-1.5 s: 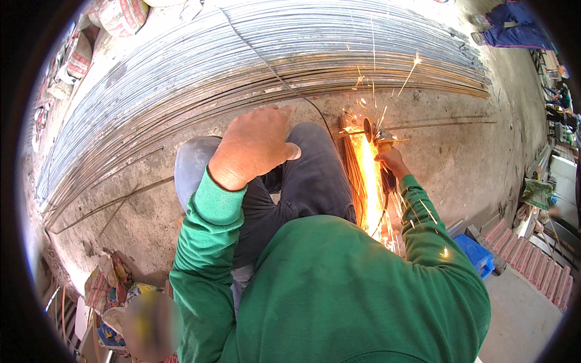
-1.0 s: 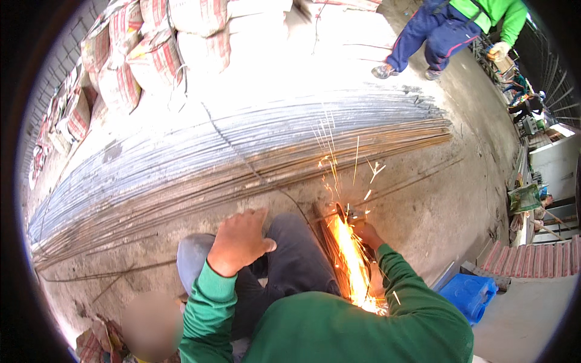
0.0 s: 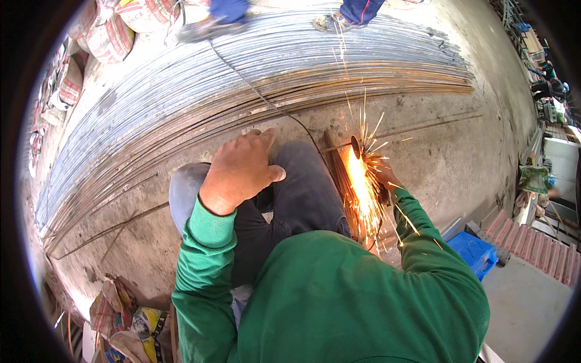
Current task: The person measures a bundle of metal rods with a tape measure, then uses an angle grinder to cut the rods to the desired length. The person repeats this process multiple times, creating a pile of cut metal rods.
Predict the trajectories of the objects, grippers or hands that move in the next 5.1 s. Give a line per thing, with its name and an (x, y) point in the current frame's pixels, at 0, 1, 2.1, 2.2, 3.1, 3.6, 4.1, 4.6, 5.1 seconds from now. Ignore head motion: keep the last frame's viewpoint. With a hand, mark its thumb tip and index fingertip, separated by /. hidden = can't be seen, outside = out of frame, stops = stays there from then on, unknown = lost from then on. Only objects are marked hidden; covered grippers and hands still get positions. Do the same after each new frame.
orange and black angle grinder: (373, 163) (373, 161) (437, 137) (444, 134) (440, 141) (411, 105) (322, 34) hidden outside
left hand: (275, 175)/(268, 133) (279, 172)/(273, 130) (370, 187)/(360, 150) (388, 183)/(380, 148) (394, 164)/(377, 161) (390, 130)/(380, 120) (272, 67)/(265, 68) unknown
right hand: (366, 169)/(364, 163) (369, 169)/(372, 165) (438, 138)/(432, 126) (447, 135)/(441, 122) (433, 134)/(429, 126) (395, 94)/(383, 83) (385, 132)/(383, 141) (400, 108)/(400, 115) (367, 133)/(366, 140)

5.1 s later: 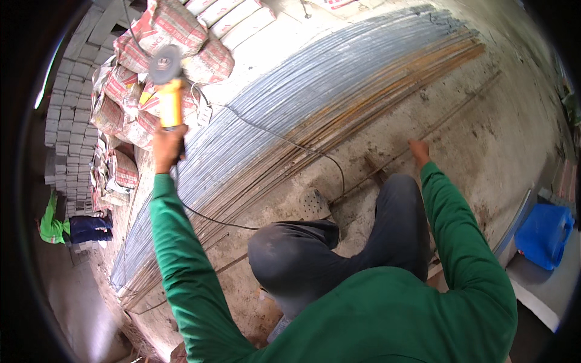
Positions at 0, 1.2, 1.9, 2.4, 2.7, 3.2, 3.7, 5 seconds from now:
orange and black angle grinder: (170, 102) (266, 140) (276, 138) stops
short rusty metal rod: (431, 131) (433, 129) (443, 122) (452, 116) (452, 96) (459, 86) (439, 79) (475, 153)
long rusty metal rod: (231, 263) (231, 263) (339, 192) (336, 201) (336, 200) (333, 195) (347, 191) (355, 174)
left hand: (185, 127)/(179, 129) (266, 163)/(251, 155) (319, 210)/(315, 217) (321, 218)/(317, 225) (327, 219)/(322, 223) (332, 207)/(324, 213) (344, 201)/(339, 208) (357, 174)/(352, 183)
right hand: (409, 140)/(412, 148) (433, 124)/(430, 124) (445, 116)/(442, 123) (461, 102)/(456, 103) (466, 78)/(460, 80) (474, 67)/(466, 71) (449, 64)/(438, 69) (484, 149)/(476, 148)

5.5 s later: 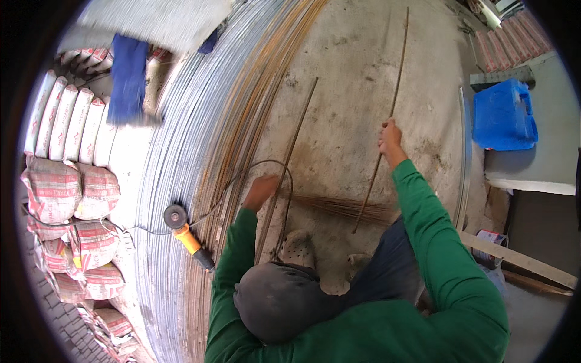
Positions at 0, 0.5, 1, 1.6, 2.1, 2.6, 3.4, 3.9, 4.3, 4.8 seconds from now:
short rusty metal rod: (389, 123) (385, 123) (355, 136) (352, 135) (364, 131) (344, 133) (331, 122) (337, 110) (334, 108) (332, 112)
long rusty metal rod: (274, 201) (274, 201) (274, 201) (264, 253) (267, 227) (266, 234) (274, 217) (271, 238) (275, 234) (276, 232)
left hand: (276, 177)/(279, 179) (287, 243)/(280, 241) (198, 240)/(191, 241) (266, 245)/(263, 244) (277, 157)/(276, 155) (268, 229)/(270, 235) (278, 208)/(279, 215) (273, 235)/(277, 241) (278, 228)/(281, 235) (279, 226)/(282, 234)
right hand: (392, 118)/(384, 125) (390, 111)/(382, 118) (363, 116)/(355, 122) (354, 127)/(347, 135) (367, 124)/(358, 132) (345, 128)/(340, 136) (333, 117)/(327, 127) (339, 104)/(331, 111) (337, 104)/(330, 112) (333, 105)/(327, 114)

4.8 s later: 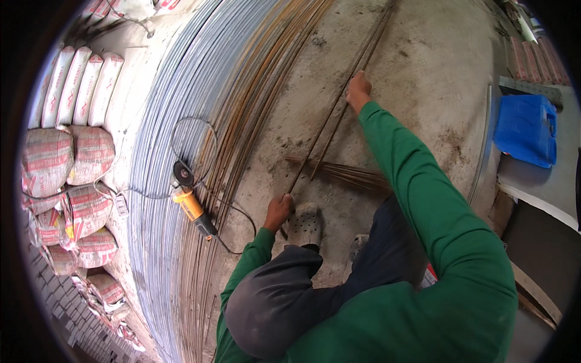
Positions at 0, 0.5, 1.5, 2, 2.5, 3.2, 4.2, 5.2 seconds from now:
short rusty metal rod: (360, 80) (370, 74) (362, 66) (365, 62) (363, 61) (360, 63) (353, 61) (353, 61)
long rusty metal rod: (285, 201) (292, 193) (293, 183) (292, 184) (290, 184) (292, 183) (281, 195) (255, 251)
left hand: (288, 195)/(289, 203) (295, 189)/(296, 195) (296, 179)/(297, 188) (294, 179)/(295, 187) (293, 178)/(295, 187) (295, 178)/(294, 184) (283, 191)/(279, 188) (253, 253)/(251, 256)
right hand: (362, 73)/(354, 81) (375, 68)/(369, 75) (369, 58)/(365, 69) (367, 61)/(361, 68) (364, 58)/(355, 68) (365, 53)/(364, 65) (377, 179)/(371, 164) (371, 187)/(367, 172)

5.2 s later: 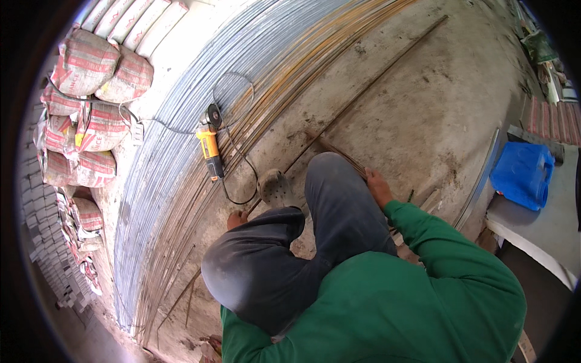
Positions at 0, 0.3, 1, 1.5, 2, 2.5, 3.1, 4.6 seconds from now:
orange and black angle grinder: (210, 144) (210, 144) (211, 143) (204, 140) outside (352, 2) (354, 22) (356, 138)
long rusty metal rod: (247, 214) (244, 209) (167, 283) stops
left hand: (245, 213)/(242, 217) (248, 215)/(243, 218) (225, 166)/(208, 166) (218, 156)/(214, 155) (237, 33)/(240, 33) (330, 79)/(310, 28) (335, 92)/(320, 53) (216, 139)/(201, 110)
right hand: (369, 182)/(368, 168) (373, 185)/(369, 171) (361, 169)/(372, 154) (246, 149)/(248, 137) outside outside (341, 22)/(338, 23) (356, 152)/(359, 144)

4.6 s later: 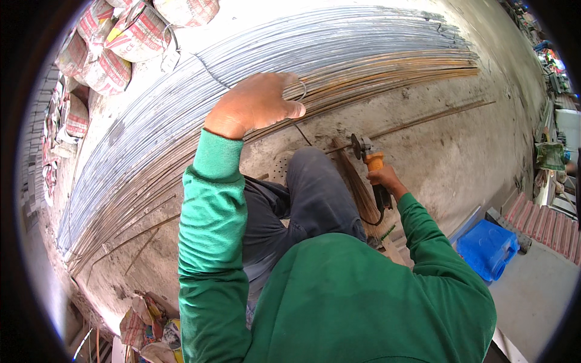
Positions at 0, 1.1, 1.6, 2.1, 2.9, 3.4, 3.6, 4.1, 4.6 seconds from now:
orange and black angle grinder: (373, 163) (373, 165) (371, 164) (373, 162) (373, 158) (370, 158) (372, 152) (356, 147) (359, 146)
left hand: (304, 110)/(293, 76) (304, 113)/(295, 77) (304, 113)/(295, 77) (301, 114)/(290, 78) (305, 112)/(297, 77) (303, 113)/(293, 78) (311, 114)/(299, 95) (307, 113)/(300, 89) (311, 112)/(298, 95)
right hand: (368, 174)/(372, 169) (369, 175)/(372, 171) (368, 174)/(371, 173) (367, 168)/(371, 168) (368, 167)/(371, 165) (366, 165)/(367, 165) (365, 157)/(364, 155) (344, 136)/(344, 136) (346, 137)/(347, 135)

